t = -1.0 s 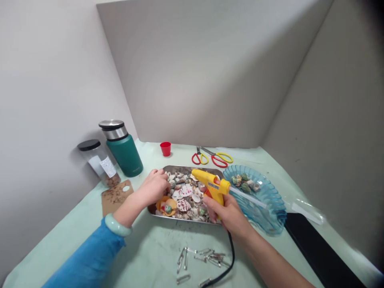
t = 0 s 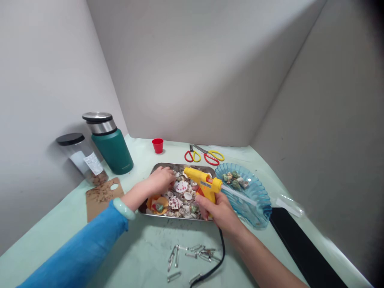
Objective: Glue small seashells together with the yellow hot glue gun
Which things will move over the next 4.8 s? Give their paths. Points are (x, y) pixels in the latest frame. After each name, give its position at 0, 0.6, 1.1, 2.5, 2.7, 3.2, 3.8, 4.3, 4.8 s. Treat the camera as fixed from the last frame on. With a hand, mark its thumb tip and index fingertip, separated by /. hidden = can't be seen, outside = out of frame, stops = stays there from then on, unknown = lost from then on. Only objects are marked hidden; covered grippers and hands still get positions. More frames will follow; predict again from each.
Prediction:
yellow hot glue gun: (205, 183) (206, 183) (205, 183) (207, 181) (201, 176) (199, 173) (199, 183) (194, 185) (193, 186)
small white patterned seashell: hidden hidden hidden (176, 186) (179, 189) (183, 191) (171, 182) (165, 177) (166, 178)
left hand: (172, 184)/(172, 187) (170, 185)/(172, 186) (171, 185)/(173, 187) (175, 186)/(179, 186) (182, 191)/(181, 186) (184, 195)/(182, 191) (172, 181)/(173, 180) (166, 175)/(167, 176) (167, 177)/(168, 179)
right hand: (196, 195)/(193, 190) (196, 195)/(193, 190) (197, 195)/(194, 191) (196, 193)/(195, 187) (190, 189)/(191, 186) (185, 186)/(188, 180) (186, 192)/(186, 189) (185, 196)/(187, 205) (184, 198)/(184, 198)

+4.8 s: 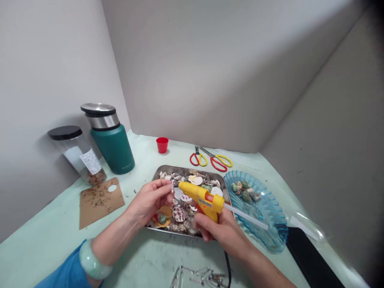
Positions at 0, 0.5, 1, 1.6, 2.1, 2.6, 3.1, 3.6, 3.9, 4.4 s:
right hand: (194, 214)/(192, 212) (193, 214)/(191, 216) (193, 215)/(193, 221) (192, 216)/(191, 218) (193, 214)/(192, 217) (193, 215)/(196, 229) stops

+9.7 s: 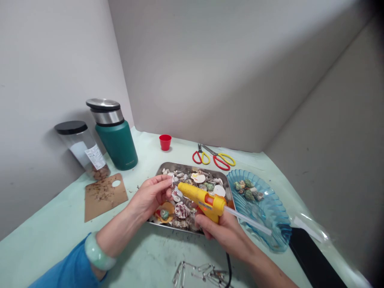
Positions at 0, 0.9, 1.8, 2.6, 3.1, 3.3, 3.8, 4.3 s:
yellow hot glue gun: (204, 201) (205, 199) (206, 197) (211, 207) (203, 211) stops
small white patterned seashell: (174, 181) (174, 184) (175, 184) (172, 180) (171, 180) (171, 180) (176, 185) (181, 188)
small pale speckled seashell: hidden hidden hidden hidden hidden (186, 204) (184, 193) (189, 187)
left hand: (174, 180)/(174, 181) (176, 183)/(175, 183) (176, 183)/(176, 183) (172, 180)/(172, 180) (172, 180)/(171, 181) (172, 180)/(171, 180) (177, 183)/(177, 186) (182, 187)/(181, 192)
right hand: (197, 218)/(199, 228) (196, 213)/(198, 223) (198, 210)/(199, 220) (218, 214)/(217, 203) (187, 215)/(188, 218) (188, 207)/(186, 207) (184, 192)/(185, 189) (191, 184)/(189, 186)

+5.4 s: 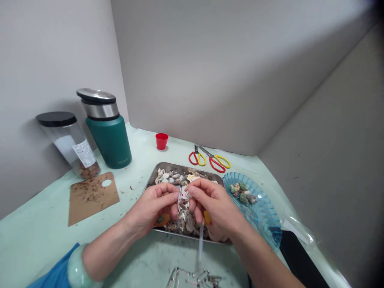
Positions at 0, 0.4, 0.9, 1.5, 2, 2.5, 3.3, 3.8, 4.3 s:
yellow hot glue gun: (207, 217) (207, 217) (207, 217) (207, 217) (207, 217) (207, 217) (212, 200) (231, 182) (202, 192)
small white patterned seashell: (180, 194) (181, 194) (181, 194) (181, 194) (179, 191) (174, 192) (164, 182) stops
left hand: (181, 192)/(180, 197) (184, 194)/(180, 198) (184, 194)/(180, 199) (185, 195)/(180, 200) (179, 191)/(178, 197) (176, 189)/(174, 192) (165, 180)/(164, 181) stops
right hand: (188, 187)/(188, 194) (185, 188)/(186, 196) (184, 188)/(185, 197) (184, 189)/(186, 198) (187, 186)/(181, 185) (196, 196)/(192, 198) (221, 205)/(224, 206) (222, 200)/(214, 194) (199, 213)/(197, 212)

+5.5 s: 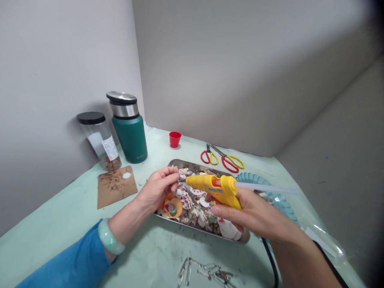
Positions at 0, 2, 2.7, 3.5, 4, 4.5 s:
yellow hot glue gun: (216, 188) hidden (229, 217) stops

